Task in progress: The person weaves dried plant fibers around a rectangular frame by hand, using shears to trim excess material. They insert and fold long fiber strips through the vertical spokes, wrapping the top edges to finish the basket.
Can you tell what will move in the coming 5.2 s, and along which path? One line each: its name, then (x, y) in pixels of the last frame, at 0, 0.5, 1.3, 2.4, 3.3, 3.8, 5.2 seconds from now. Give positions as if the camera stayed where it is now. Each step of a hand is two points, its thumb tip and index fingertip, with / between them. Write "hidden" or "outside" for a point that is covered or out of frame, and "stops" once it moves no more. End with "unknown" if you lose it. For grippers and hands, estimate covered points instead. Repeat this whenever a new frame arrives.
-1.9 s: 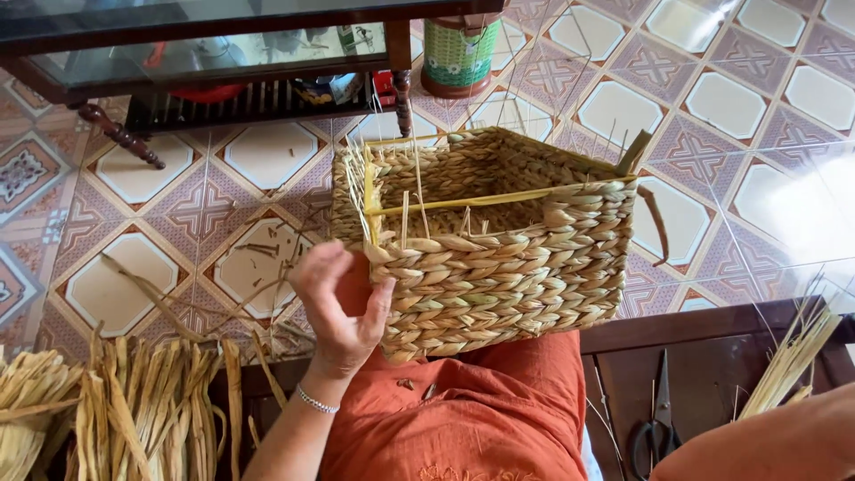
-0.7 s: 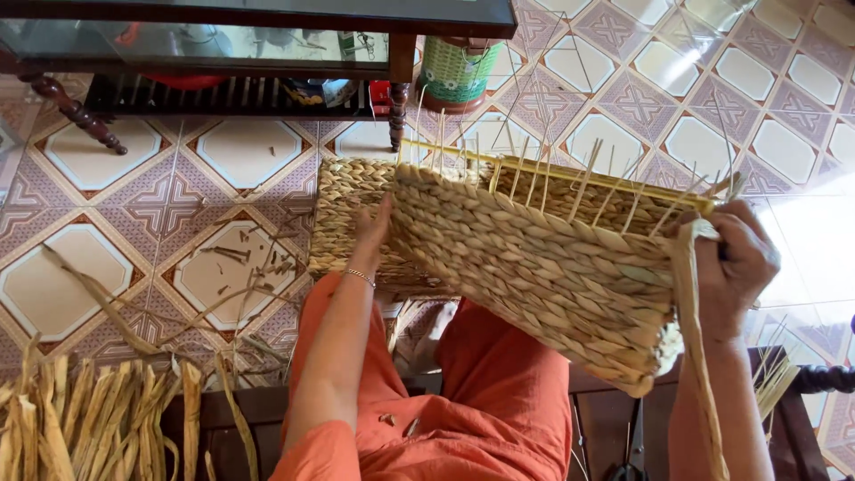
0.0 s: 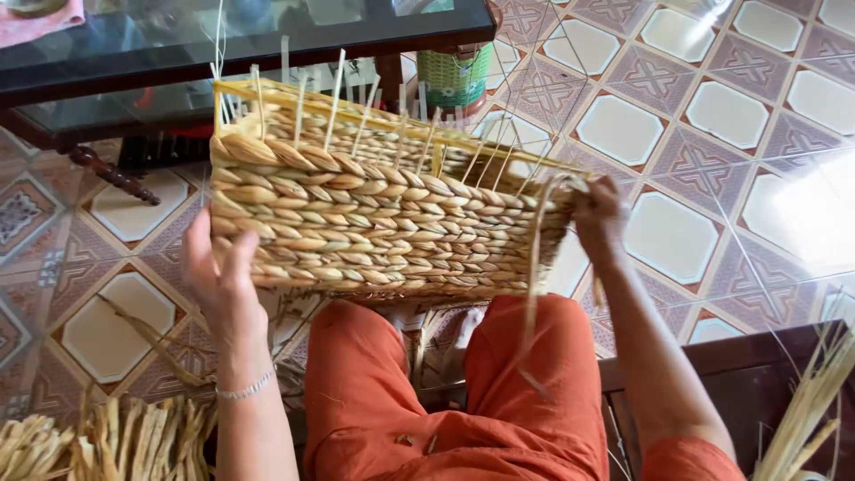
rectangular woven basket: (387, 207) (358, 210) (436, 286) (440, 323) (435, 336) (435, 336) (435, 315)
long dried fiber strip: (532, 274) (518, 232) (588, 427) (773, 375) (696, 389) (614, 407) (646, 398)
left hand: (252, 234)/(231, 204) (312, 290)/(260, 251) (430, 366)/(397, 340) (343, 408)/(291, 371) (544, 402)/(566, 388) (552, 413)/(566, 392) (452, 304)/(481, 292)
right hand: (579, 193)/(583, 197) (546, 181)/(541, 182) (557, 329)/(572, 294) (763, 331)/(716, 336) (847, 388)/(763, 359) (584, 417)/(589, 386) (578, 382)/(582, 366)

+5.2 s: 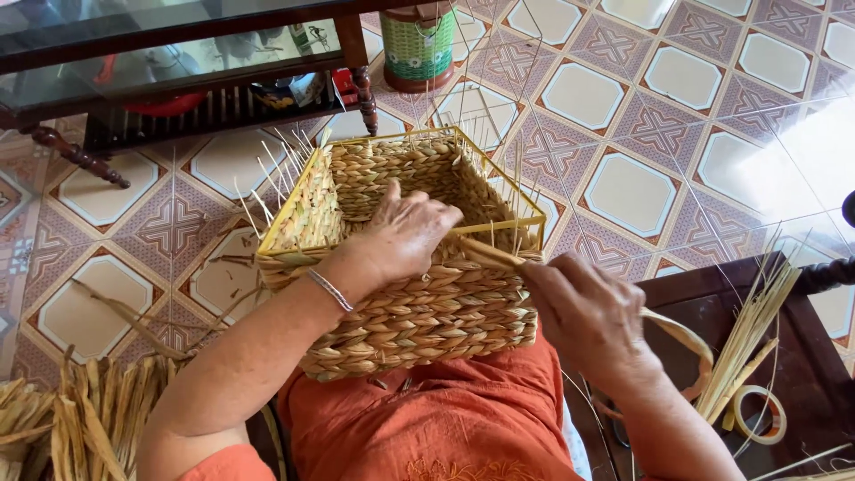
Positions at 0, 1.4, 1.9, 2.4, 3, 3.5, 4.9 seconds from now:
long dried fiber strip: (588, 294) (486, 247) (472, 246) (482, 257) (461, 263) (513, 267) (524, 261)
left hand: (421, 239)/(446, 228) (407, 252)/(419, 230) (414, 240)/(430, 230) (431, 282)/(430, 272) (452, 363)/(460, 343) (464, 274)/(477, 250) (489, 268)/(490, 252)
right hand: (527, 281)/(529, 267) (479, 262)/(477, 244) (476, 254)/(466, 240) (486, 265)/(498, 257) (479, 272)/(478, 257) (527, 280)/(525, 265) (533, 262)/(554, 249)

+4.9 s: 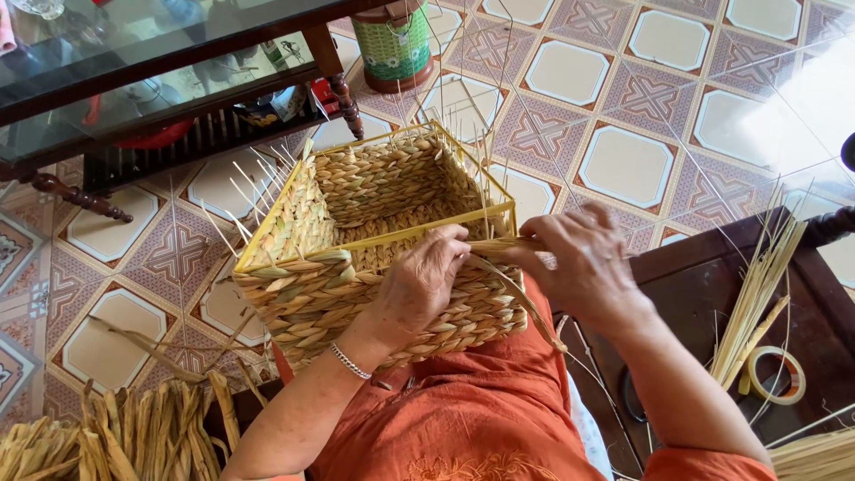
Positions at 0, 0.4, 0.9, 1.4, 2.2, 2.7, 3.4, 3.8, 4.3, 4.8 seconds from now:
rectangular woven basket: (385, 247) (377, 244) (371, 249) (363, 251) (367, 249) (366, 250) (371, 254) (376, 255) (376, 250) (363, 257)
long dried fiber strip: (501, 249) (490, 256) (497, 247) (522, 249) (513, 220) (489, 240) (488, 234) (491, 235) (493, 238) (498, 233)
long dried fiber strip: hidden hidden hidden hidden hidden hidden (192, 433) (168, 442) (416, 326) (649, 265)
left hand: (466, 259)/(464, 244) (458, 236)/(449, 234) (449, 227)/(443, 224) (444, 235)/(447, 217) (474, 243)/(468, 225) (468, 229)/(460, 228) (217, 425)/(196, 436) (186, 443)/(183, 447) (394, 352)/(405, 348) (447, 279)/(440, 261)
right hand: (511, 249)/(531, 233) (498, 255)/(520, 265) (506, 280)/(515, 273) (547, 259)/(551, 251) (528, 212)/(531, 203) (492, 233)/(501, 231) (499, 220)/(504, 220) (503, 225)/(507, 225) (501, 267)/(497, 257) (815, 146)/(779, 143)

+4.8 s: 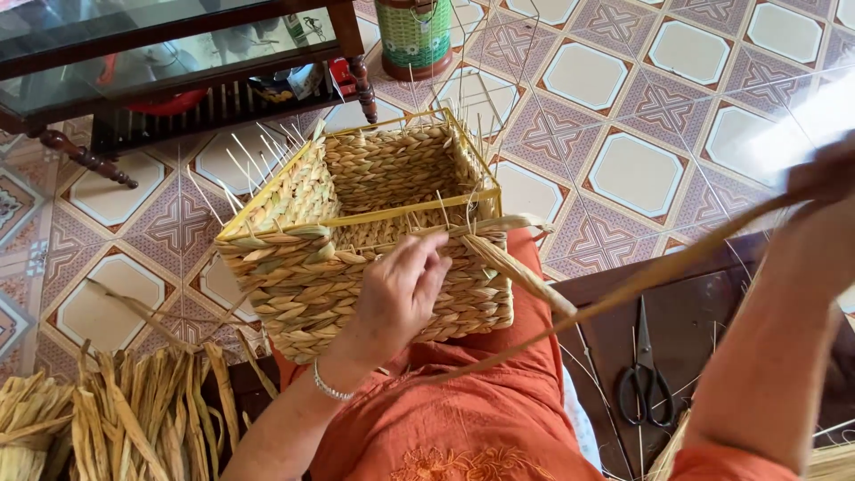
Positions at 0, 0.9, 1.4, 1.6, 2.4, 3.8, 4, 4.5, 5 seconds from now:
long dried fiber strip: (510, 224) (512, 243) (512, 239) (527, 233) (503, 192) (548, 226) (546, 234) (552, 226) (536, 220)
long dried fiber strip: (661, 270) (626, 285) (532, 227) (547, 236) (555, 282) (552, 298) (546, 301) (577, 281) (518, 202)
left hand: (455, 267)/(450, 249) (472, 259)/(469, 234) (475, 222)/(469, 187) (473, 222)/(463, 182) (489, 224)/(484, 213) (517, 228)/(500, 234) (519, 221)/(499, 236) (517, 213)/(496, 232) (506, 216)/(490, 231)
right hand: (847, 159)/(809, 154) (484, 241)/(498, 228) (510, 264)/(502, 234) (516, 235)/(503, 227) (507, 255)/(512, 253) (537, 222)/(533, 217) (548, 225)/(542, 224) (570, 290)/(573, 263) (521, 198)/(528, 202)

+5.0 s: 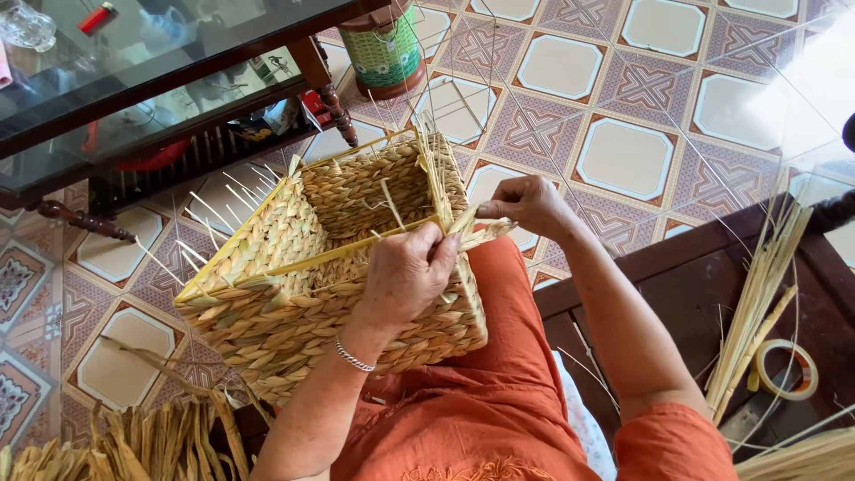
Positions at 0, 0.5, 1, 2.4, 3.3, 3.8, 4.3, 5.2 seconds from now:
rectangular woven basket: (337, 267) (307, 257) (289, 283) (367, 245) (356, 247) (369, 241) stops
long dried fiber strip: (484, 235) (278, 230) (174, 300) (275, 293) hidden hidden hidden hidden
long dried fiber strip: (474, 216) (344, 202) (287, 256) (352, 259) (341, 261) (390, 277) (375, 290) (351, 303)
left hand: (454, 234)/(442, 251) (220, 224)/(218, 243) (103, 313)/(109, 321) (245, 283)/(249, 267) (267, 284)/(250, 280) (268, 258)/(249, 248) (275, 282)/(276, 277) (296, 254)/(290, 259)
right hand: (482, 210)/(491, 212) (460, 181)/(459, 190) (441, 175)/(441, 166) (313, 269)/(302, 254) (294, 271)/(300, 254) (306, 280)/(318, 274) (297, 264)/(297, 258) (300, 261)/(317, 259)

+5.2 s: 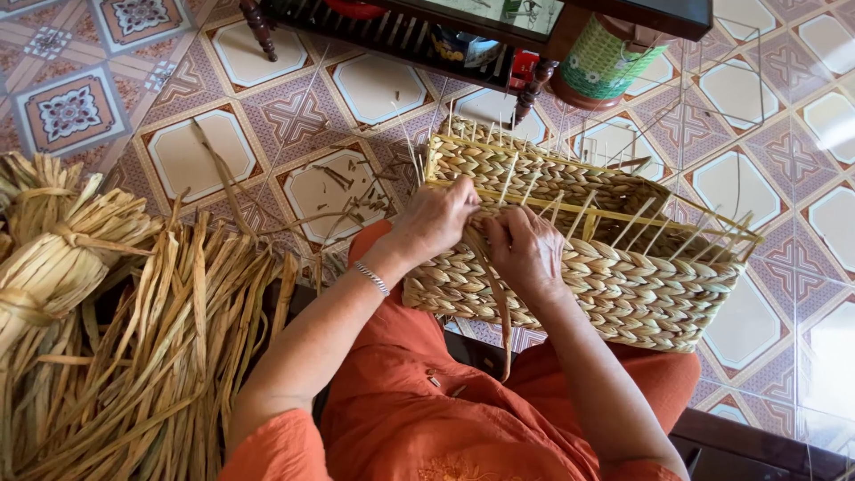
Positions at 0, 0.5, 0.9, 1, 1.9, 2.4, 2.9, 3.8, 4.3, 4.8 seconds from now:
rectangular woven basket: (572, 254) (551, 260) (548, 255) (551, 258) (575, 255) (588, 255) (583, 254) (576, 248) stops
long dried fiber strip: (498, 287) (491, 277) (492, 276) (492, 275) (532, 299) (514, 278) (496, 275) (628, 241) (624, 239) (602, 273)
long dried fiber strip: hidden hidden (194, 271) (212, 252) (463, 229) (664, 211) (658, 217) (656, 214) (655, 217) (656, 236)
left hand: (475, 205)/(469, 205) (372, 219)/(364, 211) (208, 272)/(196, 274) (220, 265)/(211, 268) (472, 215)/(469, 200) (467, 222)/(467, 216) (473, 201)/(477, 191) (484, 244)/(489, 224) (494, 211)/(494, 209) (499, 196)/(487, 191)

